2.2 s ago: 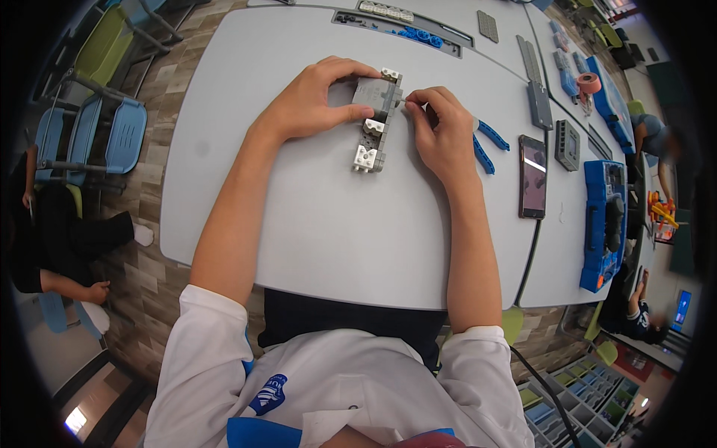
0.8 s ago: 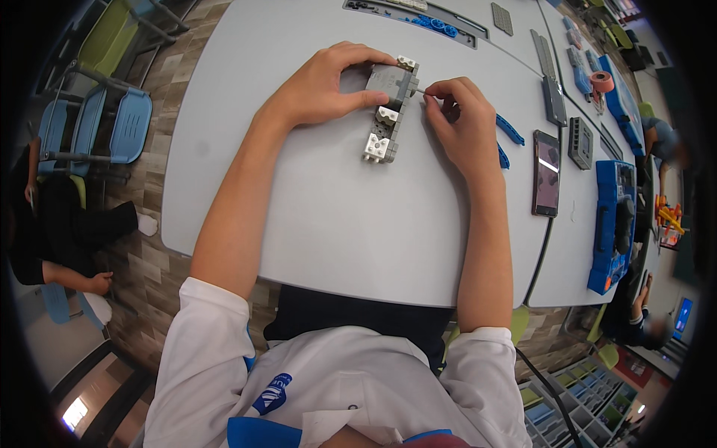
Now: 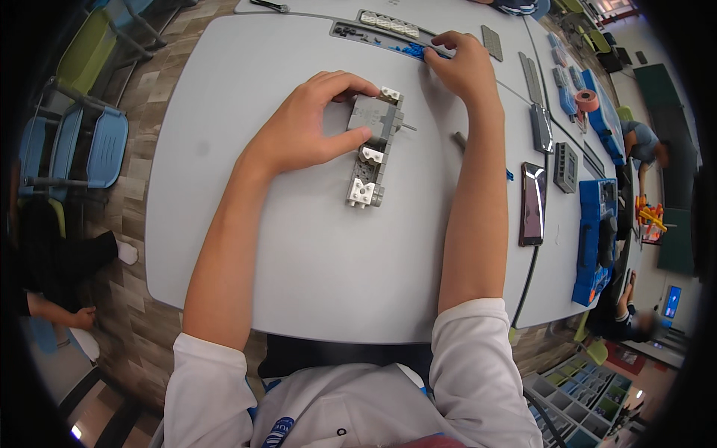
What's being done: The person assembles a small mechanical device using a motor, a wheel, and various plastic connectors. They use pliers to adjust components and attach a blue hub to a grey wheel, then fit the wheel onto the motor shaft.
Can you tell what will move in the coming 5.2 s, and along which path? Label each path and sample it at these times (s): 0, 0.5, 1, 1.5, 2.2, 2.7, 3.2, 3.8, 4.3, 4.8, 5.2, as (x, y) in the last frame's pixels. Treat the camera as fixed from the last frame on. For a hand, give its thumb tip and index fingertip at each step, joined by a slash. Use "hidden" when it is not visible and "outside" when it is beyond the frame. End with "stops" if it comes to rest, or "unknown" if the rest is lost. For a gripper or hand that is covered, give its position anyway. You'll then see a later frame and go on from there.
blue round plastic hub: (436, 55) (432, 51) (439, 36) (303, 47) (293, 45) (290, 44) (315, 40) (368, 78) (278, 39) (276, 31) (300, 35)
grey wheel with black tire: hidden hidden hidden outside outside outside (441, 111) (408, 188) (417, 187) stops
left hand: (363, 133)/(373, 95) (365, 129)/(374, 96) (362, 94)/(367, 75) (299, 39)/(309, 33) (297, 45)/(300, 34) (291, 43)/(297, 31) (318, 41)/(320, 24) (362, 77)/(378, 68) (279, 37)/(290, 24) (274, 38)/(286, 16) (298, 42)/(313, 16)
right hand: (431, 53)/(437, 41) (430, 50)/(437, 45) (427, 38)/(436, 34) (331, 31)/(338, 9) outside outside (427, 125)/(460, 84) (373, 213)/(395, 159) (343, 68)/(347, 56) (348, 31)/(350, 33) (360, 12)/(364, 14)

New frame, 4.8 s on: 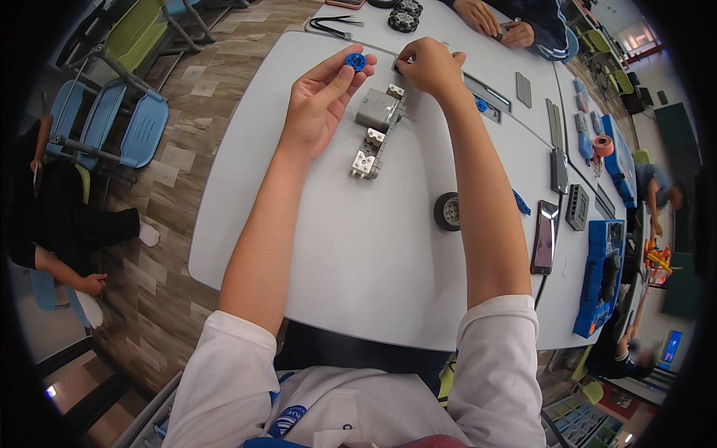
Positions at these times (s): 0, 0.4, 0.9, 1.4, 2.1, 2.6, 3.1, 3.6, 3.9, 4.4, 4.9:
blue round plastic hub: (355, 62) (379, 71) (498, 182) (474, 177) (476, 179) (478, 185) (483, 187) (485, 186) (485, 187) (484, 186) (480, 185)
small black hub insert: hidden (420, 56) (531, 199) (494, 183) (482, 181) (482, 189) (484, 188) (485, 188) (486, 188) hidden hidden
left hand: (351, 66)/(360, 47) (373, 75)/(385, 54) (497, 188)/(505, 162) (474, 183)/(478, 167) (475, 190)/(479, 165) (477, 193)/(482, 172) (478, 188)/(485, 171) (479, 190)/(487, 172) (477, 187)/(486, 172) (478, 194)/(487, 172) (474, 199)/(484, 171)
right hand: (403, 65)/(403, 67) (422, 55)/(423, 57) (535, 203)/(532, 182) (499, 186)/(493, 176) (481, 189)/(488, 175) (481, 197)/(491, 182) (481, 204)/(497, 193) (481, 202)/(495, 191) (481, 203)/(497, 193) (483, 202)/(492, 190) (490, 196)/(484, 187)

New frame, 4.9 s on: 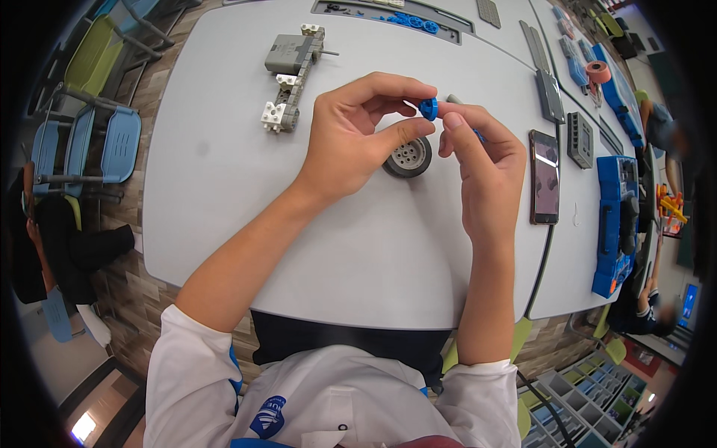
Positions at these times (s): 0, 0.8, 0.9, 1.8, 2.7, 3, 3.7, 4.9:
blue round plastic hub: (429, 109) (429, 109) (427, 109) (433, 103) (398, 76) (386, 70) (391, 69) (393, 64)
left hand: (426, 129)/(431, 89) (429, 129)/(430, 93) (427, 128)/(428, 95) (424, 110)/(428, 95) (397, 79)/(398, 83) (383, 70)/(385, 78) (388, 68)/(393, 78) (386, 63)/(391, 70)
right hand: (446, 120)/(437, 111) (438, 116)/(434, 107) (435, 117)/(432, 108) (438, 110)/(432, 100) (434, 95)/(436, 71) (374, 9)/(374, 1) (419, 14)/(420, 8) (433, 43)/(434, 40)

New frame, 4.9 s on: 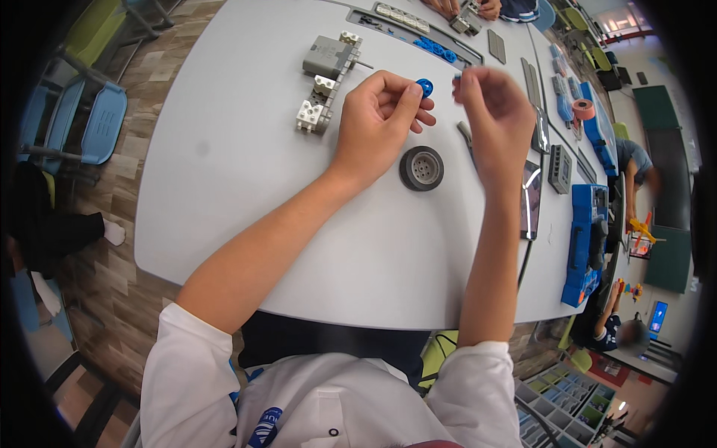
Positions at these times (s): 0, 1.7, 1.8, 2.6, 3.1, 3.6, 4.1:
blue round plastic hub: (423, 88) (434, 112) (433, 112) (447, 130) (438, 124) (441, 118) (433, 112)
small dark connector pin: (457, 78) hidden hidden hidden hidden hidden (442, 117)
left hand: (419, 86)/(419, 92) (428, 116)/(426, 114) (428, 117)/(425, 114) (437, 142)/(444, 133) (437, 124)/(438, 110) (439, 127)/(440, 114) (431, 114)/(430, 103)
right hand: (462, 76)/(461, 74) (441, 121)/(446, 116) (442, 122)/(446, 117) (464, 129)/(459, 131) (449, 129)/(453, 128) (447, 125)/(457, 125) (445, 123)/(449, 117)

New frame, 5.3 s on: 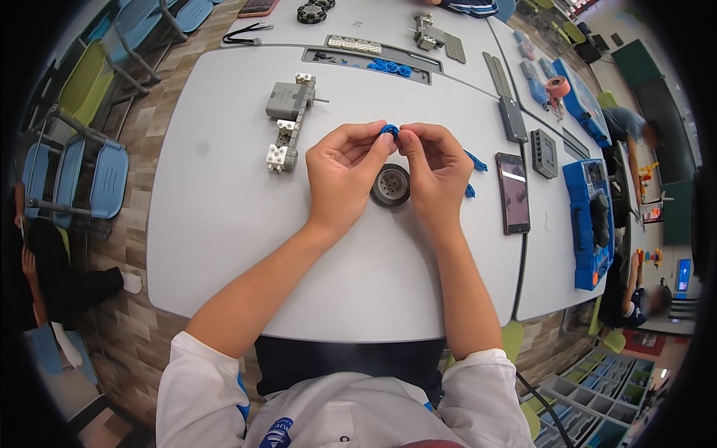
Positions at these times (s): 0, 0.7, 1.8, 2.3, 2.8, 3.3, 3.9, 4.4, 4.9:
blue round plastic hub: (389, 132) (390, 132) (389, 136) (379, 127) (377, 123) (377, 122) (389, 128) (382, 129) (380, 129)
left hand: (387, 137)/(385, 125) (387, 141)/(387, 128) (387, 138)/(386, 132) (374, 125)/(374, 124) (371, 122)/(372, 120) (376, 123)/(381, 110) (385, 130)/(384, 123) (380, 131)/(378, 127) (377, 134)/(374, 131)
right hand: (399, 136)/(401, 131) (397, 135)/(401, 131) (399, 138)/(398, 133) (377, 62)/(376, 57) (382, 45)/(382, 41) (403, 129)/(403, 123) (399, 130)/(403, 125) (393, 131)/(395, 127) (401, 139)/(395, 131)

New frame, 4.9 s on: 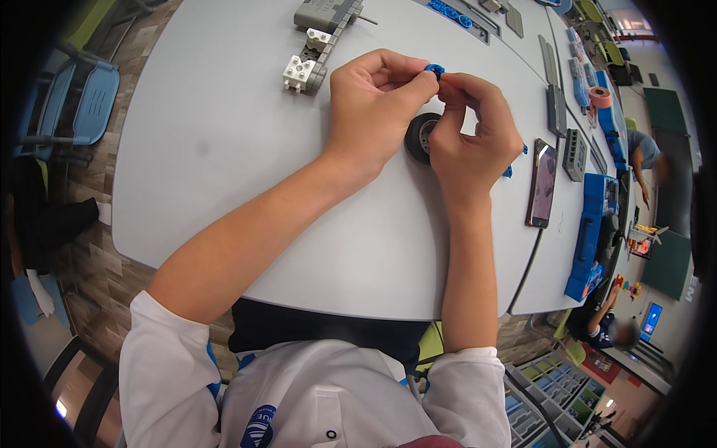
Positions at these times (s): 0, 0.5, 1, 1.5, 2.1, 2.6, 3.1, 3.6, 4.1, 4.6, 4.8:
blue round plastic hub: (435, 72) (441, 76) (455, 77) (451, 76) (435, 75) (436, 74) (438, 82) (444, 85) (439, 76) (430, 67) (436, 68)
left hand: (432, 76)/(427, 72) (442, 80)/(437, 71) (451, 84)/(444, 72) (447, 86)/(441, 72) (431, 78)/(428, 73) (435, 78)/(429, 71) (440, 82)/(443, 71) (445, 86)/(447, 77) (443, 75)/(440, 67) (435, 71)/(433, 54) (441, 73)/(439, 57)
right hand: (454, 90)/(452, 79) (457, 92)/(459, 83) (470, 92)/(475, 82) (468, 103)/(464, 83) (448, 96)/(452, 82) (439, 89)/(447, 79) (450, 8)/outside (448, 7)/(443, 6) (440, 4)/outside outside (469, 60)/(475, 53)

